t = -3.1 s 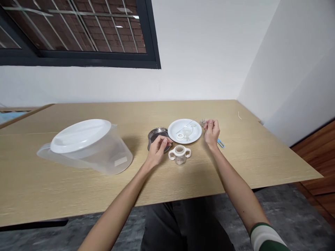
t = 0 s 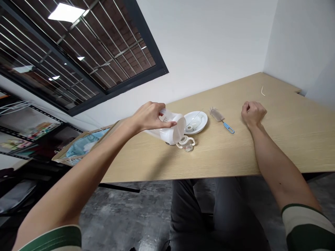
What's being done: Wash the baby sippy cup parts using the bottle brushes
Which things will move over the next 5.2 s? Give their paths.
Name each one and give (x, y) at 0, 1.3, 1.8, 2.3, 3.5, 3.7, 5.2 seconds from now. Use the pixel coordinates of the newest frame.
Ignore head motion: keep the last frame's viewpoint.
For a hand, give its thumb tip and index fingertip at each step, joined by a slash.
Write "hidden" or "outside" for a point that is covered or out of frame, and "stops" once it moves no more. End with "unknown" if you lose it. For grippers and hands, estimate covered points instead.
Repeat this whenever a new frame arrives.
translucent plastic pitcher with white lid: (167, 128) (169, 112) (170, 107) (176, 104) (184, 109) (177, 105) (135, 133)
left hand: (175, 124)/(162, 118) (176, 105)/(165, 103) (185, 103)/(176, 98) (189, 98)/(182, 94) (197, 102)/(188, 99) (192, 99)/(183, 95) (111, 125)/(116, 131)

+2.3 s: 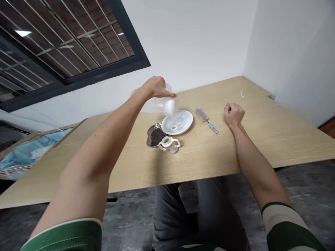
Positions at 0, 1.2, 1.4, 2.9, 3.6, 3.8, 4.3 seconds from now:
translucent plastic pitcher with white lid: (159, 102) (168, 109) (160, 103) (108, 135) (113, 136) (111, 136) (109, 135)
left hand: (173, 97)/(165, 92) (182, 101)/(171, 97) (176, 98)/(166, 93) (69, 126)/(76, 135) (76, 129)/(89, 137) (72, 130)/(94, 136) unknown
right hand: (229, 105)/(228, 111) (228, 105)/(228, 112) (228, 105)/(227, 112) (229, 107)/(230, 112) (229, 107)/(229, 113) (223, 109)/(224, 114) (208, 127)/(213, 127)

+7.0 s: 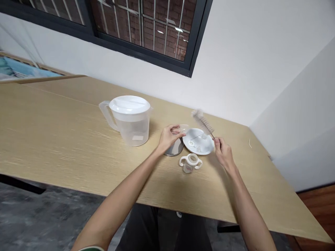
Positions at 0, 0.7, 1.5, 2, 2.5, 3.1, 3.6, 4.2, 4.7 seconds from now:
bottle brush with blue handle: (208, 129) (209, 135) (211, 136) (212, 137) (210, 136) (215, 134) (211, 135) (204, 139) (207, 135)
clear plastic cup cap: (182, 130) (186, 129) stops
left hand: (187, 134)/(181, 126) (190, 135)/(183, 126) (191, 135)/(186, 125) (191, 136)/(185, 123) (190, 136)/(181, 120) (191, 136)/(181, 121) (190, 135)/(181, 120) (190, 134)/(182, 125) (191, 134)/(187, 128)
right hand: (216, 140)/(213, 140) (217, 147)/(213, 148) (220, 147)/(216, 149) (219, 146)/(216, 148) (218, 147)/(215, 148) (220, 147)/(216, 147) (219, 147)/(214, 148) stops

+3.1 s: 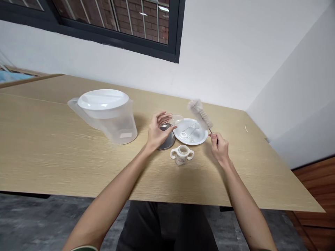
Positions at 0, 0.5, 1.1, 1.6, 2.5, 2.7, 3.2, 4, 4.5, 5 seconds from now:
bottle brush with blue handle: (206, 123) (203, 125) (196, 129) (198, 125) (195, 127) (204, 123) (203, 124) (199, 126) (203, 124) (202, 123)
clear plastic cup cap: (176, 121) (175, 120) (173, 120) (175, 121) (174, 118) (174, 119) (175, 121) (174, 120) (172, 120) (170, 118)
left hand: (178, 128)/(166, 113) (177, 127)/(166, 112) (177, 126)/(169, 117) (177, 126)/(175, 120) (170, 120)/(175, 124) (174, 123)/(174, 121) (178, 129)/(172, 116) (175, 125)/(171, 114) (171, 121)/(170, 113) (167, 115)/(171, 115)
right hand: (212, 136)/(208, 137) (210, 137)/(206, 137) (207, 138)/(203, 139) (207, 137)/(204, 138) (205, 138)/(201, 138) (210, 136)/(206, 136) stops

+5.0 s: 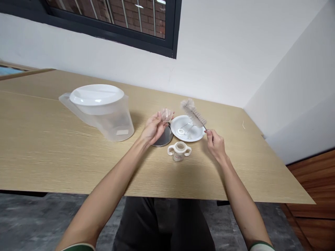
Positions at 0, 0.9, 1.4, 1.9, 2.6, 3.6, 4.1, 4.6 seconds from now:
bottle brush with blue handle: (199, 120) (191, 130) (192, 135) (189, 132) (190, 134) (189, 130) stops
clear plastic cup cap: (166, 115) (166, 119) (171, 125) (168, 123) (171, 125) (167, 122) stops
left hand: (164, 112)/(168, 112) (168, 120)/(166, 110) (176, 132)/(174, 119) (174, 121)/(170, 119) (174, 130)/(171, 119) (172, 119)/(169, 119) (171, 119)/(168, 116) (172, 122)/(168, 116)
right hand: (207, 133)/(204, 134) (202, 138)/(199, 137) (201, 139)/(197, 142) (196, 140)/(197, 137) (198, 136)/(199, 144) (198, 138)/(202, 137) (198, 137)/(201, 135) (201, 134)/(201, 141)

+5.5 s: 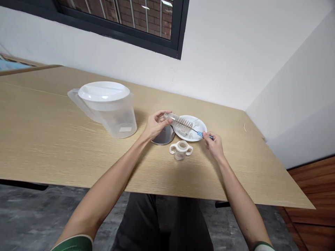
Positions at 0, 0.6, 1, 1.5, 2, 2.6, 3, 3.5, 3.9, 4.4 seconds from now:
bottle brush with blue handle: (191, 128) (190, 131) (188, 131) (190, 131) (207, 120) (207, 120) (211, 120) (214, 117) (214, 118) (196, 124)
clear plastic cup cap: (169, 117) (170, 121) (167, 117) (167, 118) (162, 123) (159, 126) (163, 126) hidden hidden hidden
small white plastic ring: hidden hidden hidden hidden (183, 131) (183, 131) (183, 131) (183, 130) (182, 127) (173, 120)
left hand: (175, 120)/(172, 114) (176, 123)/(173, 116) (172, 118)/(170, 113) (170, 118)/(170, 112) (166, 123)/(163, 117) (162, 123)/(160, 119) (163, 118)/(163, 119) (184, 134)/(185, 130) (182, 132)/(183, 126) (175, 126)/(172, 119)
right hand: (202, 133)/(204, 139) (203, 132)/(204, 140) (198, 138)/(200, 144) (199, 140)/(198, 140) (213, 132)/(211, 134) (213, 132)/(211, 134) (216, 131)/(213, 133) (219, 129)/(215, 131) (218, 129)/(215, 131) (205, 135)/(203, 139)

